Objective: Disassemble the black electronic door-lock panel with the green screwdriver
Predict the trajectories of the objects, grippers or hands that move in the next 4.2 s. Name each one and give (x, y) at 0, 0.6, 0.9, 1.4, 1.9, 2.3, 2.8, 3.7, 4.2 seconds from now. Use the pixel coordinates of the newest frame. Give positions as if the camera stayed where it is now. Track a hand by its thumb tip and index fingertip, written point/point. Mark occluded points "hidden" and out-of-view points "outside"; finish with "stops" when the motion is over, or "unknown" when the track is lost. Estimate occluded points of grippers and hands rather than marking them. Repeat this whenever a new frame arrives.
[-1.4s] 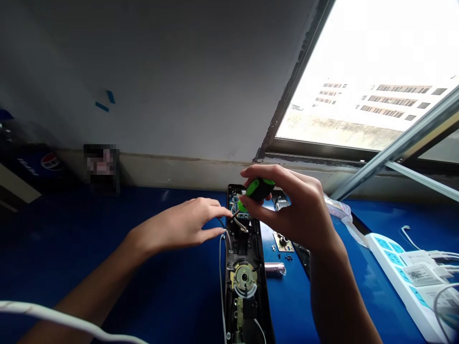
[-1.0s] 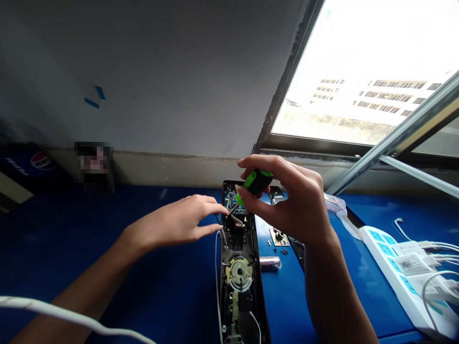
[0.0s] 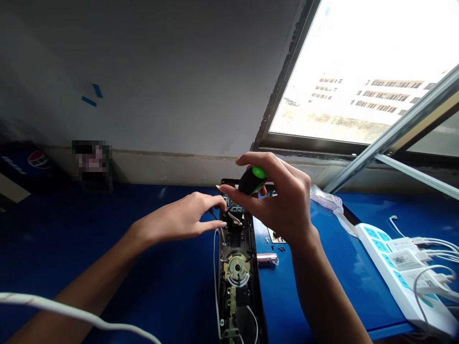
green and black screwdriver: (249, 183) (250, 184) (244, 187) (250, 189) (250, 192) (251, 188) (253, 186) (250, 186) (289, 180)
left hand: (226, 226)/(227, 214) (230, 232)/(230, 213) (229, 232)/(230, 216) (230, 233)/(231, 212) (230, 231)/(231, 212) (229, 231)/(231, 210) (227, 234)/(232, 209) (224, 231)/(230, 206) (235, 219)/(234, 216)
right hand: (225, 186)/(238, 169) (236, 193)/(238, 173) (230, 190)/(226, 171) (241, 190)/(237, 184) (243, 198)/(229, 177) (242, 195)/(231, 173) (239, 192)/(233, 169) (242, 194)/(232, 167) (272, 188)/(285, 162)

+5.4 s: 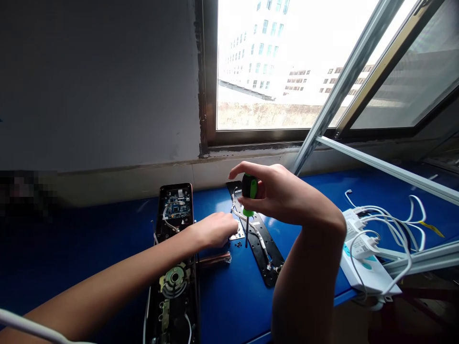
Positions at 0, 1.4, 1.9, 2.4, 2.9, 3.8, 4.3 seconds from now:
green and black screwdriver: (249, 196) (177, 184) (172, 191) (176, 188) (176, 189) (177, 188) (181, 187)
left hand: (226, 236)/(225, 243) (181, 234)/(187, 220) (181, 240)/(181, 207) (178, 239)/(182, 211) (176, 239)/(181, 215) stops
right hand: (244, 201)/(231, 182) (171, 191)/(157, 170) (149, 201)/(155, 182) (166, 195)/(159, 181) (170, 197)/(154, 172) (176, 196)/(152, 170) (174, 193)/(158, 171)

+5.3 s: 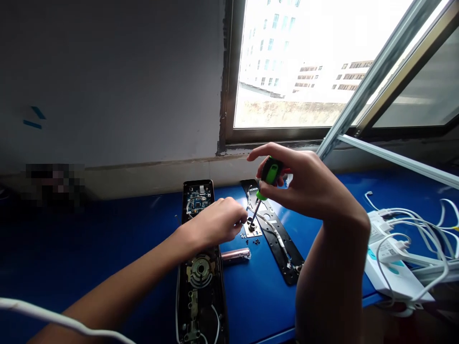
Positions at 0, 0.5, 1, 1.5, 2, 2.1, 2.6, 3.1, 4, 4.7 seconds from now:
green and black screwdriver: (267, 180) (276, 178) (265, 183) (193, 190) (176, 198) (176, 199) (176, 202) (171, 213) (179, 210) (180, 206)
left hand: (237, 224)/(237, 233) (238, 226)/(242, 233) (233, 226)/(236, 229) (179, 235)/(189, 229) (180, 247)/(191, 232) (180, 246)/(192, 232) (182, 243)/(189, 234) (186, 248)/(188, 234) stops
right hand: (266, 187)/(248, 164) (273, 188)/(257, 165) (263, 192)/(245, 170) (193, 201)/(173, 176) (178, 205)/(156, 188) (177, 205)/(157, 187) (170, 208)/(156, 190) (165, 221)/(142, 211) (174, 219)/(157, 202) (172, 217)/(151, 193)

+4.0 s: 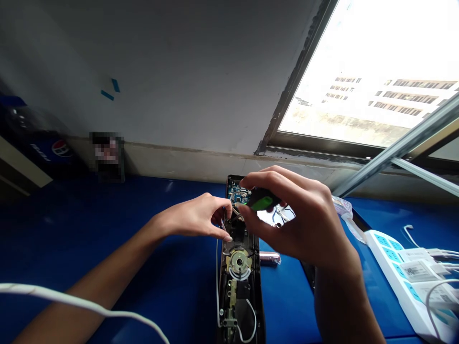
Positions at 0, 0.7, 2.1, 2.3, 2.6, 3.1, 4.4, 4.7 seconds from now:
green and black screwdriver: (260, 202) (263, 198) (264, 196) (266, 195) (265, 194) (301, 184) (351, 202) (351, 203)
left hand: (234, 241)/(230, 225) (233, 239)/(231, 224) (234, 240)/(231, 225) (234, 240)/(230, 225) (235, 239)/(231, 224) (238, 233)/(237, 216) (274, 227)/(278, 234) (274, 229)/(276, 234)
right hand: (249, 209)/(241, 188) (248, 206)/(238, 179) (251, 206)/(240, 178) (246, 202)/(242, 178) (251, 201)/(242, 174) (288, 195)/(288, 163) (346, 210)/(326, 179) (347, 210)/(326, 179)

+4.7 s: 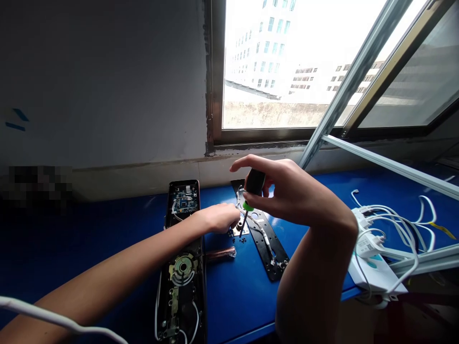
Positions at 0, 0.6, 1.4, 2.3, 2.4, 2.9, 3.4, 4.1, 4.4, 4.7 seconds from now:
green and black screwdriver: (252, 189) (244, 190) (228, 194) (203, 205) (207, 207) (221, 244) (218, 255) (207, 264) stops
left hand: (227, 225)/(230, 230) (223, 226)/(230, 229) (207, 222)/(209, 226) (190, 251)/(200, 228) (194, 273)/(208, 232) (201, 289)/(209, 235) (196, 281)/(208, 230) (174, 221)/(182, 214) (174, 220)/(179, 218) (172, 217)/(176, 219)
right hand: (250, 196)/(231, 172) (245, 199)/(227, 176) (228, 203)/(220, 187) (209, 207)/(209, 203) (210, 208)/(213, 205) (224, 248)/(220, 235) (215, 242)/(213, 236) (189, 216)/(186, 216) (188, 223)/(185, 221) (190, 226)/(183, 220)

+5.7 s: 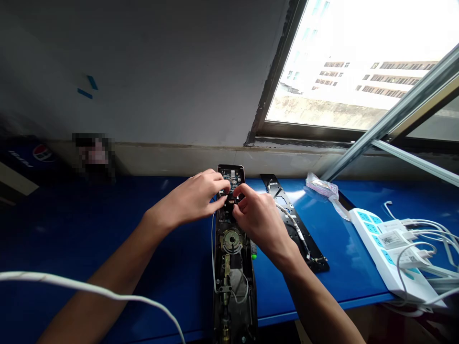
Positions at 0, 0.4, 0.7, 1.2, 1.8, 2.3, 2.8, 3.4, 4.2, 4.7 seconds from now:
small black plastic cover: (232, 204) (272, 211) (288, 232) (285, 238) hidden hidden hidden (285, 242) stops
left hand: (226, 197)/(230, 197) (254, 211)/(258, 208) (277, 236)/(274, 235) (277, 234)/(273, 234) (236, 196)/(242, 194) (223, 194)/(226, 198) (224, 196)/(229, 201) (237, 192)/(242, 190) (263, 216)/(262, 218) (262, 216)/(260, 218)
right hand: (239, 206)/(231, 199) (278, 207)/(275, 204) (292, 226)/(286, 224) (291, 234)/(286, 230) (253, 206)/(247, 206) (234, 204)/(230, 206) (235, 207)/(231, 205) (247, 204)/(247, 203) unknown

